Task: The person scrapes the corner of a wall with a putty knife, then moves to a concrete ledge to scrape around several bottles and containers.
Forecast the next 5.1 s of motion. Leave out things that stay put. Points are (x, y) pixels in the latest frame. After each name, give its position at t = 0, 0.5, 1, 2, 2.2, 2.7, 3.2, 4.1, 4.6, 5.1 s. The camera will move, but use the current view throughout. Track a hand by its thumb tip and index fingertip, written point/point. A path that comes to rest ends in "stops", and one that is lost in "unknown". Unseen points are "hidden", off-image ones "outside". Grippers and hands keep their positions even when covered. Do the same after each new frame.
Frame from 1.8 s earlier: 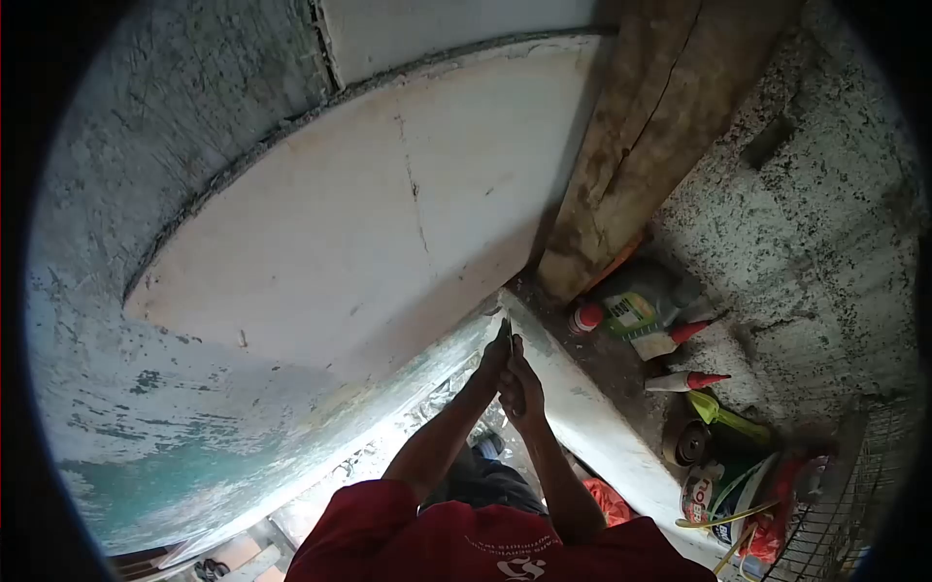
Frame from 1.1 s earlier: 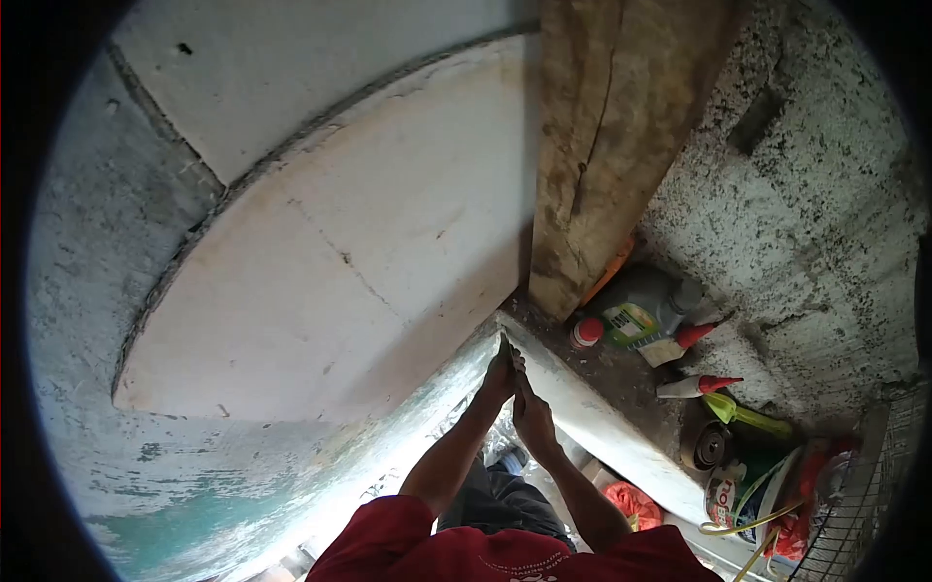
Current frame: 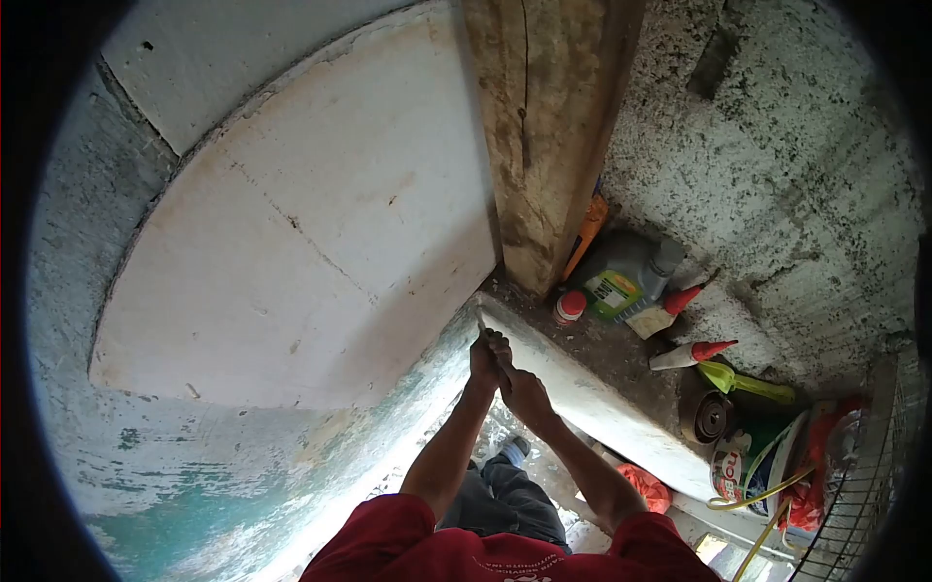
metal putty knife: (488, 343) (505, 405) (524, 368) (521, 368) (528, 379) (508, 357) (518, 359) (497, 350) (496, 348) (478, 343)
left hand: (484, 328)/(487, 337) (491, 387)/(511, 393) (517, 343)/(526, 358) (515, 350)/(524, 366) (522, 353)/(530, 372) (505, 341)/(513, 359) (509, 348)/(520, 364) (500, 348)/(500, 359) (494, 340)/(498, 351) (473, 333)/(481, 348)
right hand: (505, 379)/(503, 358) (512, 438)/(515, 420) (531, 384)/(529, 369) (530, 391)/(526, 380) (532, 396)/(527, 385) (513, 385)/(511, 374) (523, 390)/(519, 378) (504, 376)/(499, 368) (502, 372)/(495, 363) (482, 363)/(476, 361)

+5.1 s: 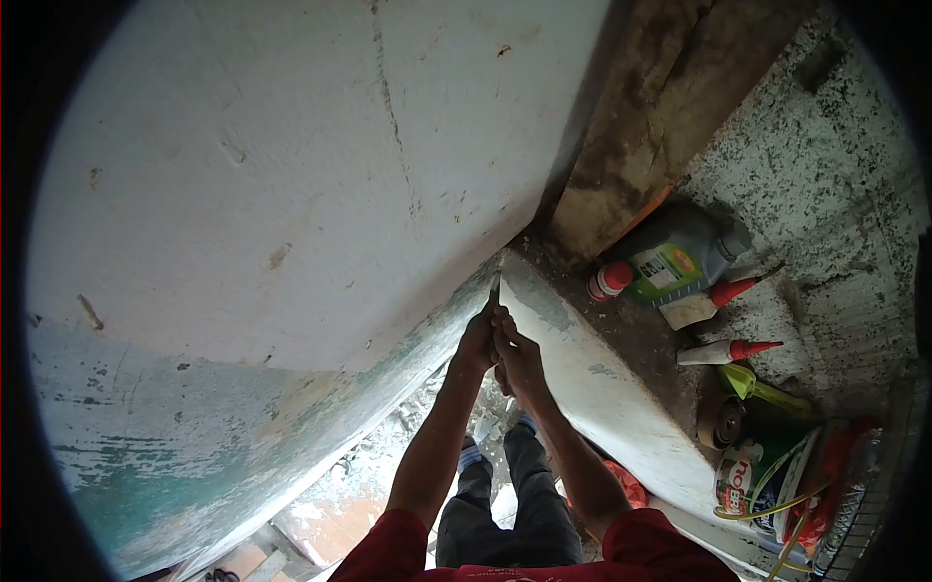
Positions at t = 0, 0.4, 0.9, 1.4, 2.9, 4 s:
metal putty knife: (495, 308) (524, 317) (532, 331) (521, 322) stops
left hand: (487, 297)/(497, 315) (515, 306)/(524, 330) (524, 321)/(537, 340) (511, 314)/(526, 332) (506, 307)/(522, 326) (515, 315)/(527, 333)
right hand: (501, 332)/(492, 329) (536, 352)/(528, 340) (541, 362)/(536, 354) (531, 357)/(526, 346) (526, 353)/(525, 341) (531, 354)/(530, 339)

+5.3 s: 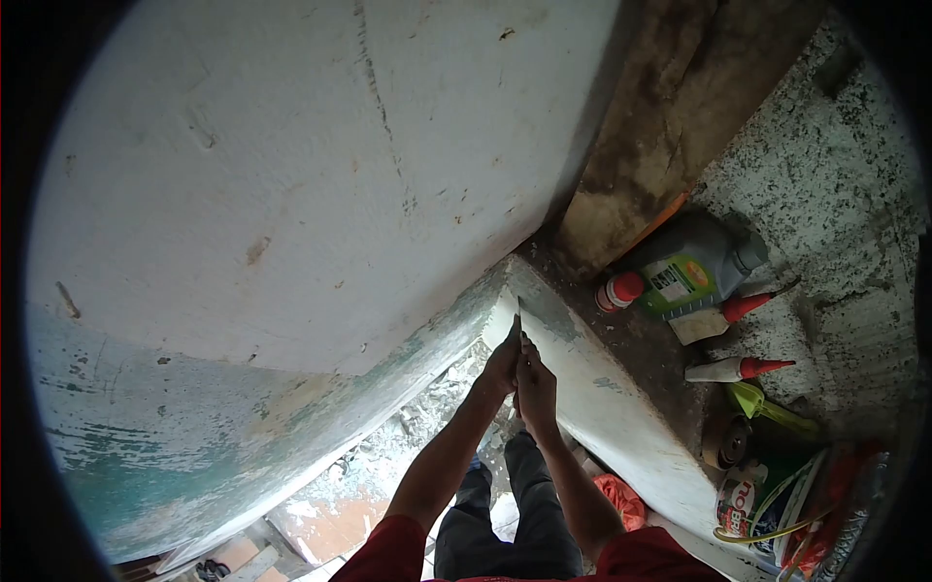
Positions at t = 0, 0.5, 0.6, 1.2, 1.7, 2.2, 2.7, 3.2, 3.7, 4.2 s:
metal putty knife: (520, 330) (506, 323) (512, 315) (525, 333) (507, 315) (534, 343) (536, 347) (532, 341) (513, 324) (511, 319)
left hand: (509, 319)/(521, 340) (500, 302)/(507, 331) (500, 297)/(511, 323) (517, 321)/(530, 328) (494, 300)/(507, 313) (500, 309)/(498, 303) (504, 286)/(502, 285) (508, 319)/(504, 317) (507, 306)/(519, 320) (506, 301)/(512, 323)
right hand: (522, 354)/(521, 338) (513, 348)/(508, 333) (518, 344)/(512, 330) (532, 372)/(543, 344) (518, 345)/(520, 319) (541, 374)/(543, 355) (541, 377)/(544, 360) (541, 374)/(543, 356) (525, 349)/(522, 334) (529, 342)/(520, 341)

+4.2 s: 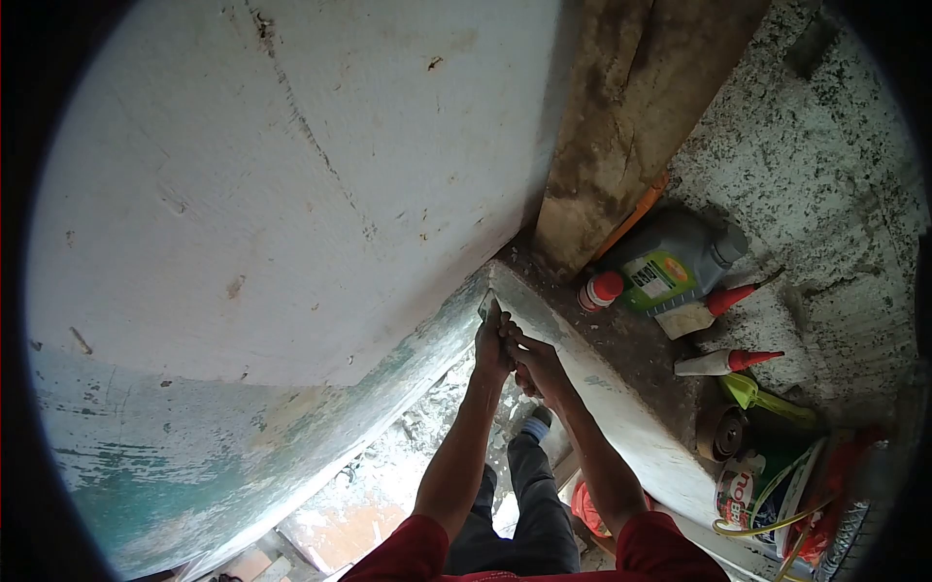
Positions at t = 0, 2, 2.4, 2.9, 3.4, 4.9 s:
metal putty knife: (497, 323) (488, 310) (486, 310) (482, 316) (484, 305) (495, 325)
left hand: (492, 305)/(499, 326) (496, 326)/(498, 309) (509, 336)/(507, 321) (512, 342)/(510, 328) (513, 316)/(513, 301) (501, 336)/(511, 325)
right hand: (515, 344)/(507, 344) (496, 298)/(499, 308) (486, 299)/(491, 311) (490, 307)/(497, 320) (481, 300)/(488, 304) (491, 342)/(496, 350)

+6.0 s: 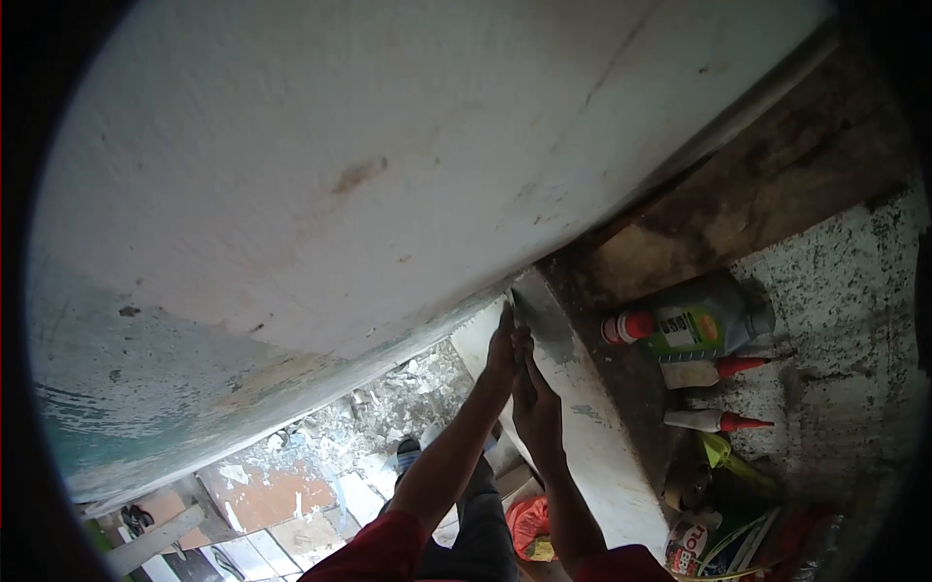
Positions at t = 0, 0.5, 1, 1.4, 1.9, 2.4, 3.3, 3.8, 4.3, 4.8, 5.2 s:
metal putty knife: (518, 332) (515, 339) (515, 338) (510, 337) (513, 336) (510, 335) (536, 324) (535, 315) (512, 331) (533, 323) (537, 342)
left hand: (505, 309)/(519, 320) (502, 312)/(515, 325) (500, 303)/(513, 314) (496, 304)/(512, 321) (498, 304)/(511, 319) (497, 302)/(507, 321) (517, 307)/(536, 313) (515, 303)/(528, 305) (504, 304)/(516, 314) (518, 302)/(532, 323) (522, 315)/(529, 339)
right hand: (522, 380)/(530, 351) (516, 389)/(526, 364) (518, 381)/(526, 358) (519, 386)/(526, 360) (515, 385)/(527, 357) (507, 384)/(523, 354) (548, 344)/(549, 342) (545, 328)/(547, 328) (530, 389)/(533, 374) (541, 386)/(552, 357) (530, 396)/(547, 365)

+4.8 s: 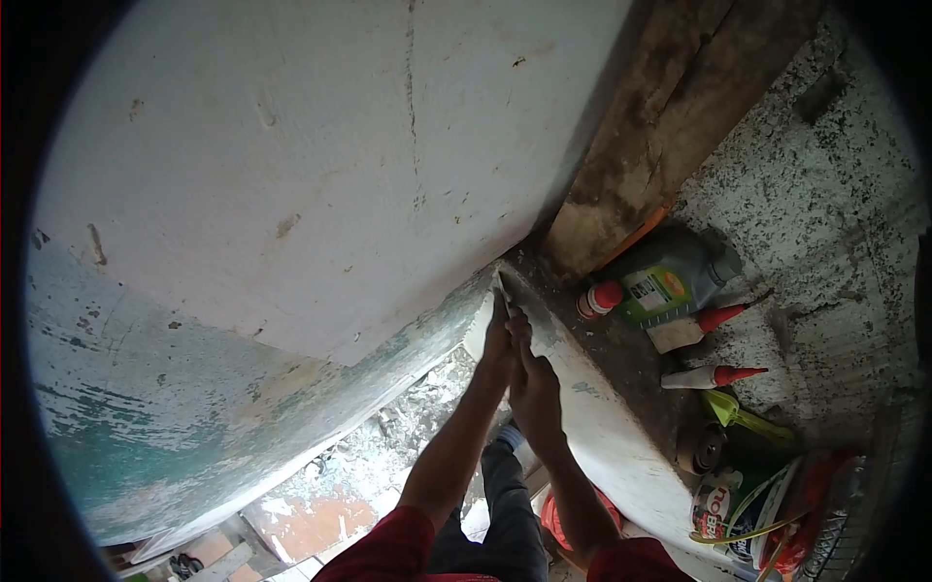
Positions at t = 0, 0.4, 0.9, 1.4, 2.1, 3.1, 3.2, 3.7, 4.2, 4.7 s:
metal putty knife: (510, 311) (517, 328) (520, 331) (518, 337) (510, 316) (507, 306) (493, 324) (481, 301) (491, 307) (493, 313)
left hand: (497, 295)/(512, 312) (503, 307)/(512, 327) (506, 315)/(523, 327) (509, 320)/(520, 342) (505, 312)/(519, 336) (494, 296)/(506, 318) (487, 314)/(494, 337) (471, 307)/(466, 328) (478, 307)/(472, 330) (484, 300)/(476, 326)
right hand: (523, 367)/(528, 338) (516, 378)/(526, 347) (521, 369)/(529, 341) (525, 371)/(530, 349) (526, 364)/(529, 343) (514, 361)/(518, 336) (502, 373)/(506, 347) (469, 360)/(480, 337) (486, 361)/(485, 355) (492, 361)/(493, 355)

